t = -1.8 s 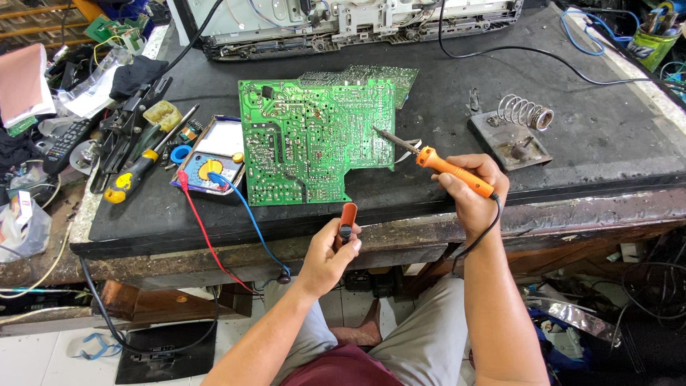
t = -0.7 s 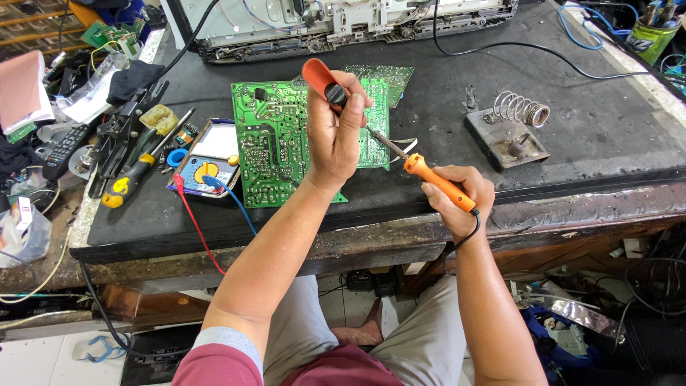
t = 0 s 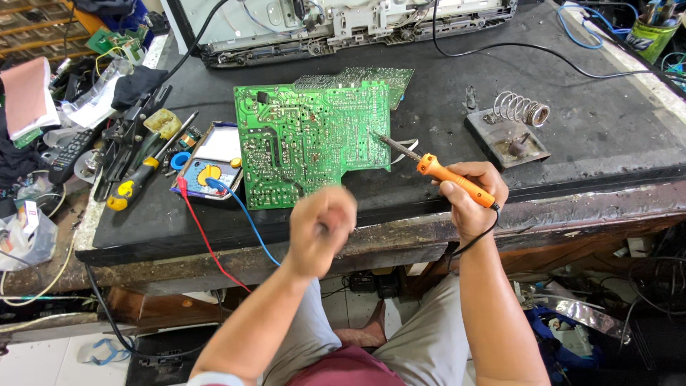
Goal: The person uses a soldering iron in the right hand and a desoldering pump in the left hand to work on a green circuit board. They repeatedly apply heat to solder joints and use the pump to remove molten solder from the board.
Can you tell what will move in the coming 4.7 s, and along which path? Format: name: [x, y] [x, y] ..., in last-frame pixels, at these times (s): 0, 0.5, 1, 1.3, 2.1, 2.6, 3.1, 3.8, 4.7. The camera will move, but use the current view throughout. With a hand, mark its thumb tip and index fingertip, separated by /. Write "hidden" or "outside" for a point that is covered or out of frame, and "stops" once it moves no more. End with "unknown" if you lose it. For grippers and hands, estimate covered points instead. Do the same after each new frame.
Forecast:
red and black desoldering pump: [326, 226] [338, 239] [322, 229] [324, 230] [326, 118] [327, 101] [324, 152] [321, 233] [324, 232]
left hand: [347, 226]/[355, 207] [338, 239]/[347, 265] [336, 233]/[340, 229] [338, 233]/[341, 231] [348, 122]/[354, 121] [347, 99]/[346, 92] [355, 166]/[358, 162] [321, 232]/[334, 242] [324, 231]/[336, 241]
right hand: [447, 183]/[458, 169] [441, 179]/[453, 167] [439, 176]/[451, 163] [441, 172]/[451, 158] [442, 173]/[450, 156] [440, 173]/[449, 155] [449, 174]/[457, 160] [448, 172]/[455, 159] [444, 171]/[453, 156]

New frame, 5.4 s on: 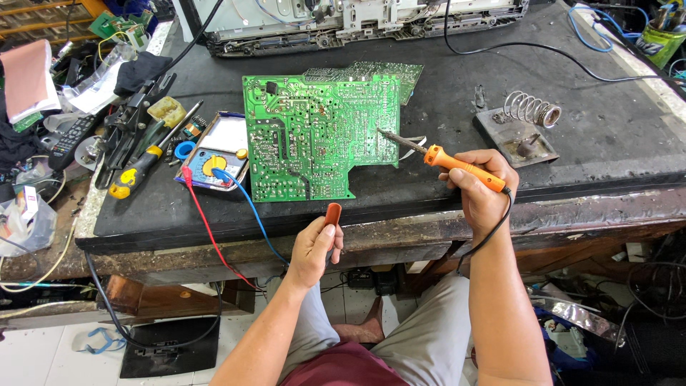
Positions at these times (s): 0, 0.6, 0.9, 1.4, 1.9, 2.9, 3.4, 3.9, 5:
red and black desoldering pump: [331, 227] [332, 227] [331, 227] [332, 227] [332, 227] [334, 234] [339, 95] [346, 79] [342, 216]
left hand: [331, 227]/[341, 238] [332, 227]/[342, 239] [332, 227]/[342, 239] [332, 227]/[342, 241] [332, 227]/[342, 240] [345, 237]/[353, 235] [359, 101]/[367, 91] [364, 82]/[368, 79] [341, 223]/[355, 230]

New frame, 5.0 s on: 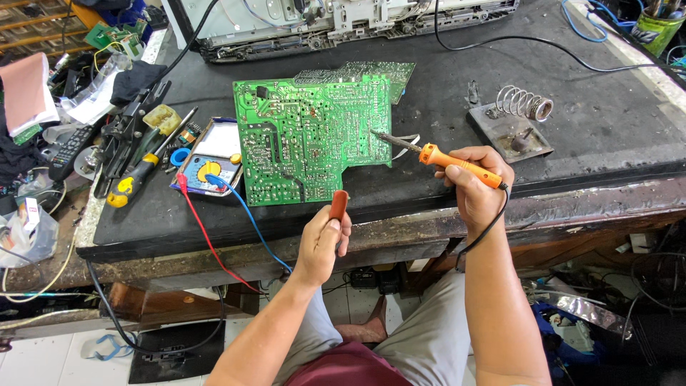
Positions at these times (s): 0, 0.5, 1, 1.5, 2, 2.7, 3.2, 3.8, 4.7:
red and black desoldering pump: [337, 218] [337, 226] [339, 226] [342, 224] [336, 95] [372, 110] [332, 225] [321, 228] [325, 227]
left hand: [336, 224]/[350, 230] [340, 229]/[351, 230] [342, 230]/[353, 232] [355, 231]/[365, 227] [357, 101]/[360, 89] [389, 116]/[395, 113] [326, 229]/[348, 250] [325, 226]/[337, 231] [337, 232]/[341, 234]

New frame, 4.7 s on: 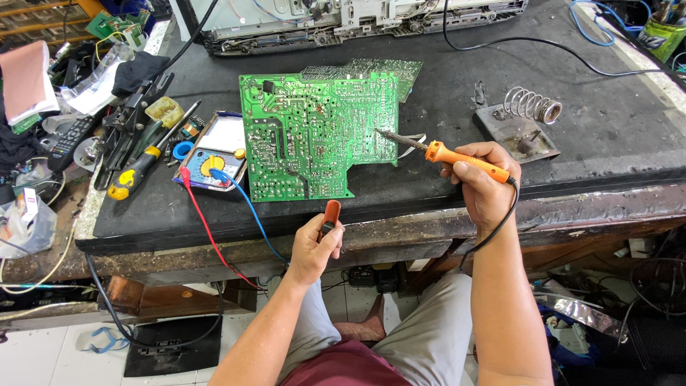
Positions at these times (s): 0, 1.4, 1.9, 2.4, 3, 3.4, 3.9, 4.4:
red and black desoldering pump: [329, 224] [350, 92] [340, 156] [324, 227] [321, 227] [322, 229] [332, 192] [344, 93]
left hand: [342, 230]/[345, 232] [368, 96]/[368, 91] [367, 169]/[376, 168] [327, 230]/[340, 240] [321, 228]/[336, 230] [322, 230]/[338, 230] [350, 200]/[368, 195] [364, 99]/[364, 90]

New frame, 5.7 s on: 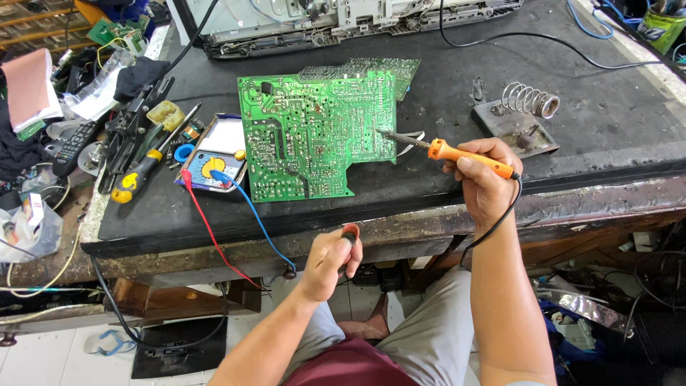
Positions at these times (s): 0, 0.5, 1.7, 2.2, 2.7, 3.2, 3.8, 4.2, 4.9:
orange soldering iron: [447, 152] [445, 152] [441, 152] [441, 151] [463, 155] [409, 207] [380, 216] [381, 215] [396, 208]
red and black desoldering pump: [347, 242] [307, 183] [338, 97] [345, 97] [368, 146] [305, 218] [301, 201] [308, 205] [302, 201]
left hand: [350, 240]/[361, 264] [312, 176]/[318, 172] [358, 102]/[356, 88] [366, 103]/[364, 89] [387, 152]/[393, 131] [242, 197]/[300, 228] [263, 176]/[282, 172] [271, 179]/[291, 175] [262, 183]/[286, 176]
right hand: [464, 160]/[466, 147] [460, 162]/[464, 149] [455, 166]/[458, 150] [452, 166]/[457, 150] [479, 173]/[482, 156] [401, 246]/[408, 224] [359, 253]/[380, 228] [373, 250]/[395, 228] [375, 252]/[398, 223]

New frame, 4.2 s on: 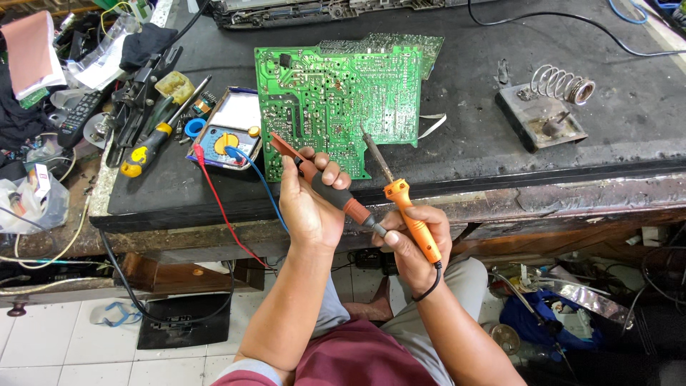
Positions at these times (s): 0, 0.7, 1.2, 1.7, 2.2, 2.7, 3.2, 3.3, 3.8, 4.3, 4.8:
orange soldering iron: [401, 198] [416, 192] [458, 171] [462, 158] [463, 145] [463, 141] stops
red and black desoldering pump: [325, 186] [320, 181] [337, 192] [336, 194] [337, 194] [335, 194] [361, 113] [362, 87] [365, 67] stops
left hand: [287, 157]/[308, 153] [279, 161]/[304, 154] [350, 200]/[352, 190] [351, 202]/[344, 179] [351, 202]/[343, 174] [352, 204]/[350, 183] [383, 125]/[391, 100] [388, 100]/[389, 68] [387, 77]/[384, 62] [395, 77]/[392, 63] [391, 80]/[390, 56]
right hand: [391, 234]/[414, 213] [391, 236]/[417, 208] [465, 188]/[470, 172] [471, 169]/[477, 159] [471, 155]/[480, 144] [474, 150]/[481, 138] [474, 147]/[479, 134] [474, 146]/[478, 134] [477, 149]/[478, 135] [475, 149]/[476, 132] [473, 152]/[478, 133]

